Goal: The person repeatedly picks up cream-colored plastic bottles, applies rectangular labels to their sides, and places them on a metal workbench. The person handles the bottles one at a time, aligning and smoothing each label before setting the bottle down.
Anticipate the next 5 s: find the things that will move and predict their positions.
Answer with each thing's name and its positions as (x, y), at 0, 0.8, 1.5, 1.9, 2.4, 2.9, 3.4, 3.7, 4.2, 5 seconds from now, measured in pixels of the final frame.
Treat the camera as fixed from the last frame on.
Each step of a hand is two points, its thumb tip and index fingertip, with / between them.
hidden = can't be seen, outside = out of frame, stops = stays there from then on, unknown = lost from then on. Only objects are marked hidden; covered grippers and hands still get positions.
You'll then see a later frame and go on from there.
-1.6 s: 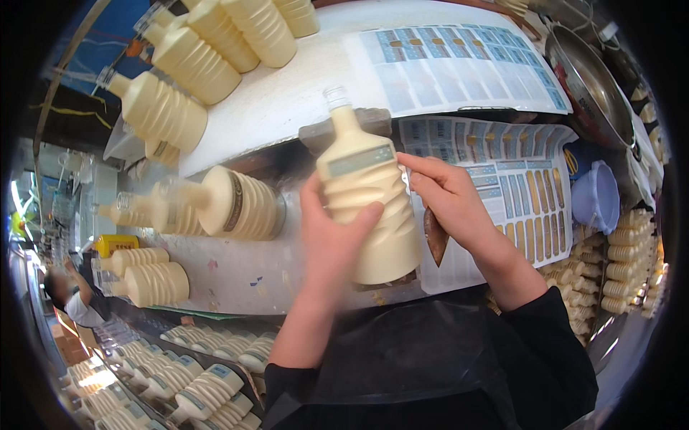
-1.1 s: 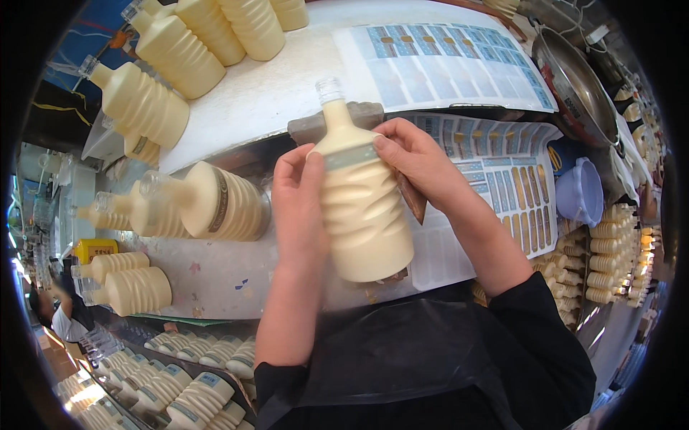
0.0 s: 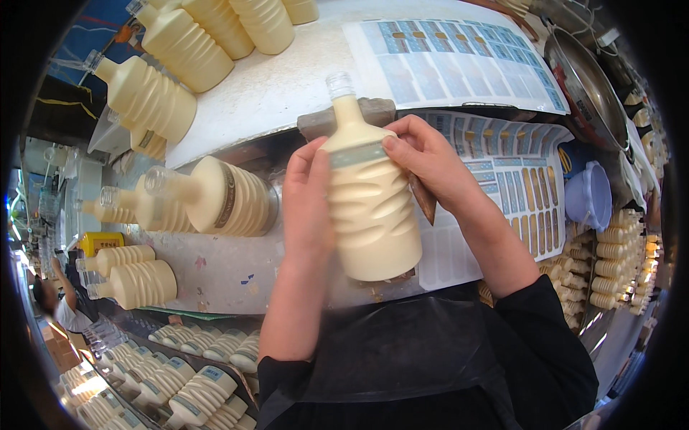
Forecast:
cream ribbed bottle: (368, 197) (371, 205) (369, 206) (369, 211) (373, 197) (368, 199) (374, 208) (369, 196) (357, 200) (360, 190)
brown flat scraper: (423, 198) (329, 102) (337, 98) (321, 100) (395, 107) (387, 104) (384, 105) (382, 106) (473, 127) (544, 156)
left hand: (313, 151)/(324, 141) (317, 151)/(325, 143) (320, 158)/(327, 144) (319, 154)/(333, 141) (332, 154)/(328, 145) (313, 157)/(327, 143) (310, 148)/(320, 132) (325, 153)/(327, 144) (306, 164)/(306, 149) (353, 238)/(320, 211)
right hand: (383, 138)/(382, 137) (343, 108)/(341, 81) (351, 106)/(350, 75) (324, 109)/(330, 88) (404, 107)/(405, 77) (396, 104)/(393, 73) (298, 136)/(306, 115) (395, 113)/(397, 82) (360, 203)/(343, 196) (545, 117)/(545, 112)

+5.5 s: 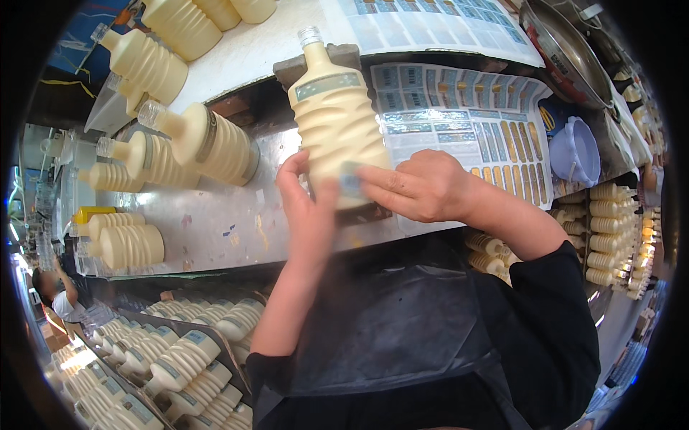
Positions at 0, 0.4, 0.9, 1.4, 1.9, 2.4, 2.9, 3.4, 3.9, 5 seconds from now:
brown flat scraper: (483, 158) (421, 221) (398, 220) (398, 221) (401, 224) (402, 224) (385, 152) (386, 188) (363, 176) (378, 161)
left hand: (331, 178)/(304, 155) (342, 187)/(303, 159) (346, 187)/(301, 158) (344, 185)/(302, 158) (344, 185)/(303, 156) (345, 186)/(303, 156) (356, 188)/(298, 152) (316, 180)/(300, 154) (319, 174)/(303, 151) (329, 168)/(308, 161)
right hand: (388, 190)/(373, 184) (393, 176)/(390, 137) (364, 179)/(382, 138) (364, 178)/(383, 136) (364, 180)/(382, 135) (365, 182)/(382, 135) (385, 151)/(383, 133) (381, 195)/(379, 181) (375, 175)/(367, 155) (390, 167)/(392, 142)

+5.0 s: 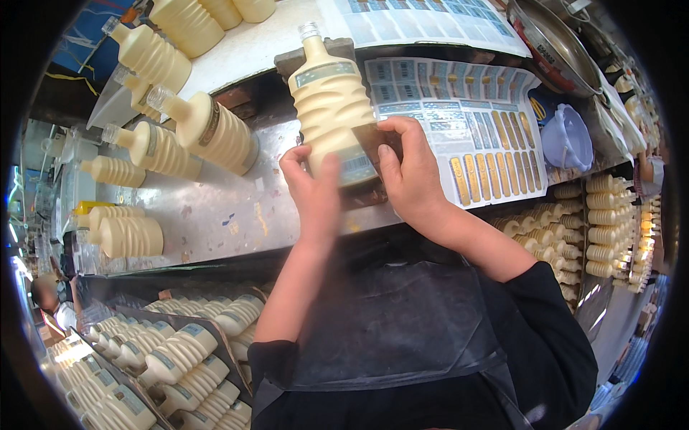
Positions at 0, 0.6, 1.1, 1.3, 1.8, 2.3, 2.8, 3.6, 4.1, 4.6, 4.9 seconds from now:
cream ribbed bottle: (334, 114) (334, 115) (339, 122) (337, 123) (333, 142) (142, 227) (119, 144) (127, 106) stops
cream ribbed bottle: (113, 171) (113, 171) (113, 171) (113, 171) (113, 171) (113, 171) (119, 174) (127, 178) (120, 183) (208, 181) (338, 118)
brown flat scraper: (374, 143) (367, 138) (371, 136) (370, 141) (372, 97) (403, 100) (428, 118) (432, 120) (432, 120) (407, 179) (402, 161)
blue barcode label: (354, 167) (354, 167) (355, 170) (355, 176) (372, 198) hidden hidden hidden hidden hidden hidden
left hand: (327, 153)/(307, 148) (311, 152)/(293, 143) (301, 51)/(297, 38) (311, 34)/(300, 27) (281, 61)/(274, 71) (94, 185)/(95, 204) (93, 125)/(90, 135) (82, 158)/(68, 172) (77, 169)/(66, 172) (129, 101)/(135, 57) (303, 36)/(283, 13)
right hand: (385, 150)/(386, 125) (379, 141)/(372, 123) (385, 140)/(383, 124) (375, 144)/(369, 125) (376, 81)/(373, 64) (406, 92)/(403, 70) (429, 110)/(426, 92) (432, 112)/(430, 97) (433, 109)/(427, 93) (365, 141)/(356, 126) (362, 129)/(365, 98)

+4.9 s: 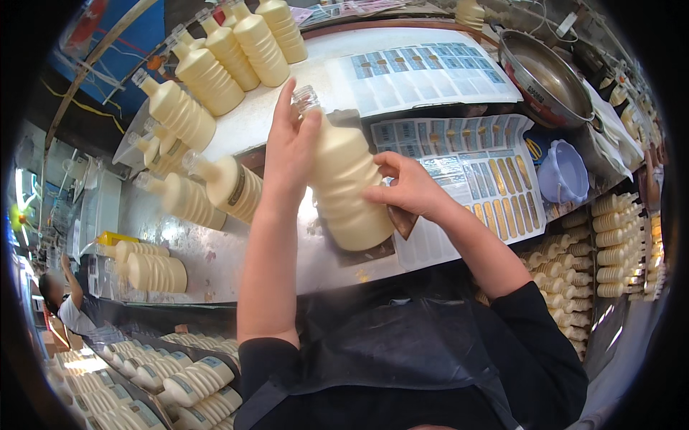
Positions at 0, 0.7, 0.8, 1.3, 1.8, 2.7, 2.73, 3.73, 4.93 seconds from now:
brown flat scraper: (403, 219) (456, 240) (464, 255) hidden hidden (470, 257) (468, 253) hidden (407, 255)
blue-grey strip label: hidden hidden hidden (472, 184) (472, 184) (472, 184) (472, 184) (430, 248) (352, 186)
left hand: (313, 114)/(295, 88) (351, 198)/(311, 169) (344, 197)/(304, 169) (341, 206)/(299, 178) (349, 207)/(305, 179) (342, 209)/(301, 180) (342, 210)/(300, 180) (364, 233)/(346, 216) (358, 197)/(347, 187)
right hand: (367, 193)/(370, 162) (444, 203)/(443, 202) (456, 225)/(455, 220) (462, 258)/(462, 246) (462, 260)/(461, 252) (466, 222)/(460, 206) (463, 218)/(457, 202) (430, 272)/(431, 266) (382, 208)/(361, 188)

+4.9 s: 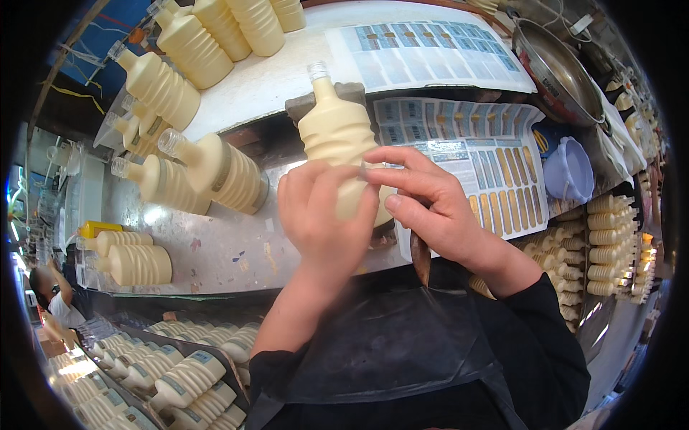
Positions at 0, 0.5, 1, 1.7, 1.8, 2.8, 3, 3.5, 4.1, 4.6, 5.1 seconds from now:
cream ribbed bottle: (342, 148) (342, 148) (342, 148) (344, 163) stops
brown flat scraper: (420, 254) (412, 204) (396, 166) (396, 166) (397, 165) (394, 164) (397, 166) (400, 177) (390, 173) (403, 167) (399, 168)
blue-grey strip label: (361, 172) (337, 149) (331, 125) (336, 126) (336, 126) (335, 129) (335, 128) (333, 129) (333, 130) (342, 128) (344, 129)
left hand: (365, 183)/(353, 172) (322, 155)/(323, 155) (308, 124)/(303, 120) (310, 124)/(307, 120) (311, 124)/(307, 120) (300, 129)/(302, 123) (294, 132)/(300, 123) (293, 140)/(299, 126) (296, 135)/(302, 127) (303, 139)/(307, 126) (324, 133)/(314, 125)
right hand: (393, 198)/(370, 174) (362, 155)/(365, 161) (359, 122)/(362, 127) (361, 122)/(363, 127) (359, 121)/(364, 126) (359, 114)/(361, 114) (365, 114)/(357, 114) (377, 128)/(358, 119) (358, 122)/(359, 116) (374, 116)/(365, 114) (360, 123)/(367, 113)

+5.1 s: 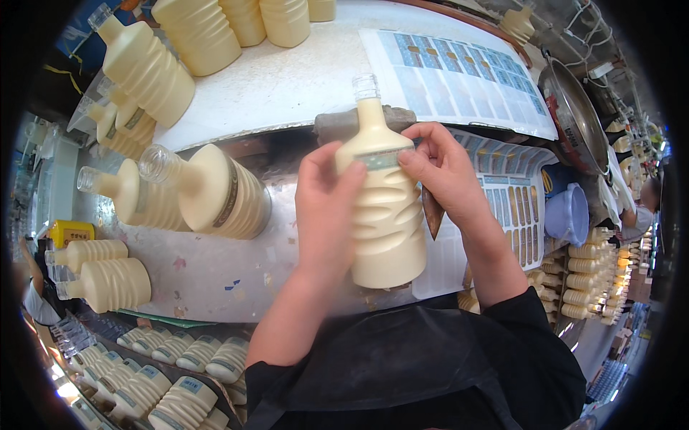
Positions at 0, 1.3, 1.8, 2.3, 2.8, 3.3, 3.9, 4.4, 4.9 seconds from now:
brown flat scraper: (433, 212) (434, 211) (446, 204) (443, 237) (434, 240) (424, 211) (420, 210) (363, 104) (416, 107)
blue-grey strip label: (380, 160) (383, 160) (386, 160) (372, 160) (364, 162) (364, 161) (365, 161) stops
left hand: (359, 163)/(341, 146) (363, 165)/(344, 145) (348, 177)/(335, 148) (364, 200)/(341, 156) (362, 198)/(341, 151) (325, 154)/(325, 150) (322, 154)/(324, 152) (339, 145)/(332, 145) (327, 153)/(331, 147)
right hand: (399, 155)/(402, 140) (401, 157)/(406, 141) (421, 143)/(413, 141) (424, 180)/(401, 169) (418, 182)/(389, 161) (394, 148)/(392, 145) (393, 151)/(393, 145) (385, 108)/(384, 83) (423, 112)/(427, 85)

